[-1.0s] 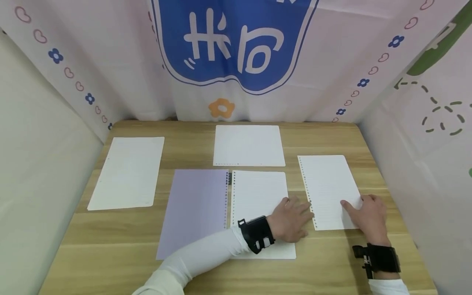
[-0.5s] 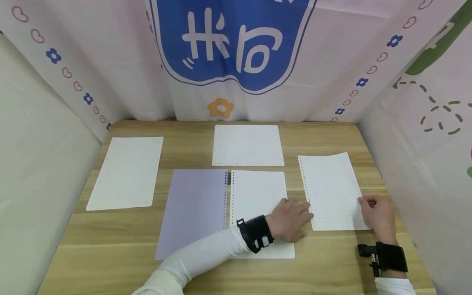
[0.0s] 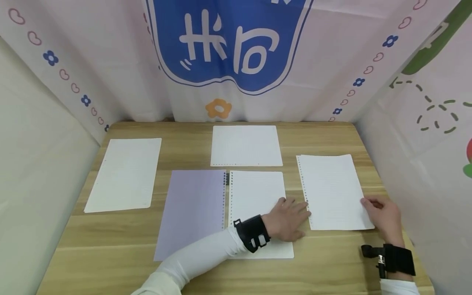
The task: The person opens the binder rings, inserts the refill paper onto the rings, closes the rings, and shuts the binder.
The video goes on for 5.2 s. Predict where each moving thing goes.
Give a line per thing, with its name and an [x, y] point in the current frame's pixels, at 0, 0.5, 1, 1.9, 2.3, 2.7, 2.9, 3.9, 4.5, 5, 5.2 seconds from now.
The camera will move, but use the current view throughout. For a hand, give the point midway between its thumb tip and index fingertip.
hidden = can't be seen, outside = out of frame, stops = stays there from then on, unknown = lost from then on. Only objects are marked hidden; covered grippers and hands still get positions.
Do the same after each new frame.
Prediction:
white punched refill sheet: [333, 192] [322, 190] [296, 199] [265, 211] [262, 212] [261, 212] [260, 212] stops
left hand: [301, 222] [283, 195] [260, 198] [229, 192] [229, 190] [229, 192] [230, 195] [228, 222] [228, 224] [265, 205] [284, 212]
right hand: [356, 199] [339, 201] [314, 205] [284, 205] [280, 207] [280, 207] [280, 207] [278, 211] [286, 206] [332, 197] [344, 199]

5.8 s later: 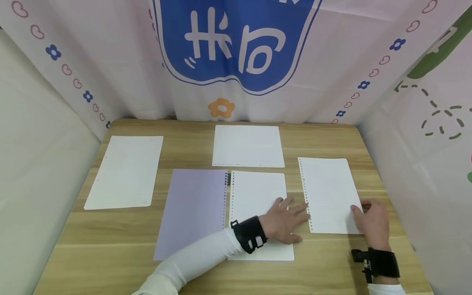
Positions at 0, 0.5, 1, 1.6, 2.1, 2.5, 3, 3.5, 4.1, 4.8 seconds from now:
white punched refill sheet: [331, 195] [333, 195] [332, 191] [300, 197] [280, 204] [268, 207] [262, 211] [262, 214] stops
left hand: [299, 227] [299, 226] [292, 200] [264, 198] [244, 203] [232, 188] [233, 194] [232, 200] [230, 225] [232, 224]
right hand: [350, 205] [356, 203] [348, 203] [320, 201] [299, 198] [288, 200] [280, 204] stops

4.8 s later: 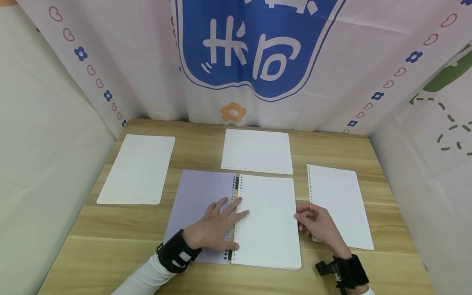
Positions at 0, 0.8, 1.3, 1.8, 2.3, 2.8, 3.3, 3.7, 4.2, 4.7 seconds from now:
white punched refill sheet: [339, 206] [339, 206] [339, 206] [339, 206] [339, 206] [343, 207] [344, 204] [325, 208] [302, 213] [281, 213]
left hand: [237, 228] [236, 232] [245, 227] [294, 229] [304, 239] [304, 240] [302, 205] [288, 196] [266, 204] [243, 192]
right hand: [289, 213] [289, 213] [302, 209] [344, 207] [349, 210] [358, 211] [353, 212] [338, 213] [317, 211] [296, 212]

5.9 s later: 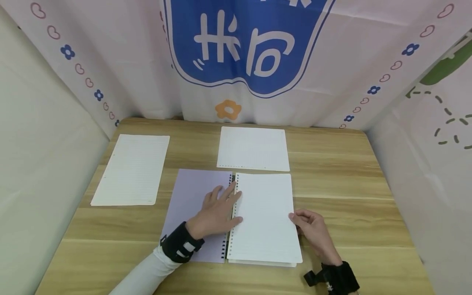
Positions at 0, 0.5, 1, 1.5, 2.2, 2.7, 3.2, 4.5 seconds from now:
white punched refill sheet: [253, 148] [253, 148] [253, 148] [253, 148] [263, 150] [278, 151] [297, 155] [323, 197]
left hand: [235, 204] [232, 218] [231, 221] [236, 202] [258, 179] [271, 178] [285, 182] [296, 202]
right hand: [282, 214] [284, 215] [288, 212] [280, 177] [282, 179] [292, 185] [306, 191] [316, 200]

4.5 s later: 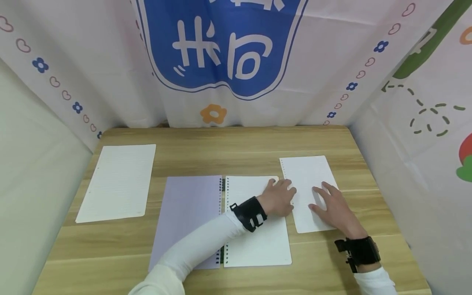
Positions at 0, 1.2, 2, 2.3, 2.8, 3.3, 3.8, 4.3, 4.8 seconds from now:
white punched refill sheet: [312, 193] [324, 205] [329, 202] [323, 200] [292, 205] [272, 208] [259, 215] [258, 218] [256, 219]
left hand: [286, 200] [296, 230] [298, 209] [281, 192] [259, 198] [231, 195] [226, 196] [227, 199] [224, 217]
right hand: [306, 197] [339, 198] [345, 201] [337, 201] [310, 199] [287, 203] [276, 208] stops

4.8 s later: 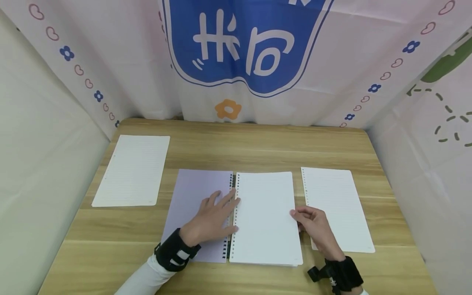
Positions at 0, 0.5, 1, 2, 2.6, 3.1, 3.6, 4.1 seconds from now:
white punched refill sheet: [336, 209] [336, 209] [336, 209] [336, 209] [339, 208] [343, 207] [333, 206] [301, 211]
left hand: [233, 212] [234, 227] [232, 231] [285, 216] [304, 232] [304, 223] [293, 200] [266, 200]
right hand: [284, 211] [286, 212] [295, 209] [349, 214] [354, 216] [360, 213] [344, 213] [320, 208]

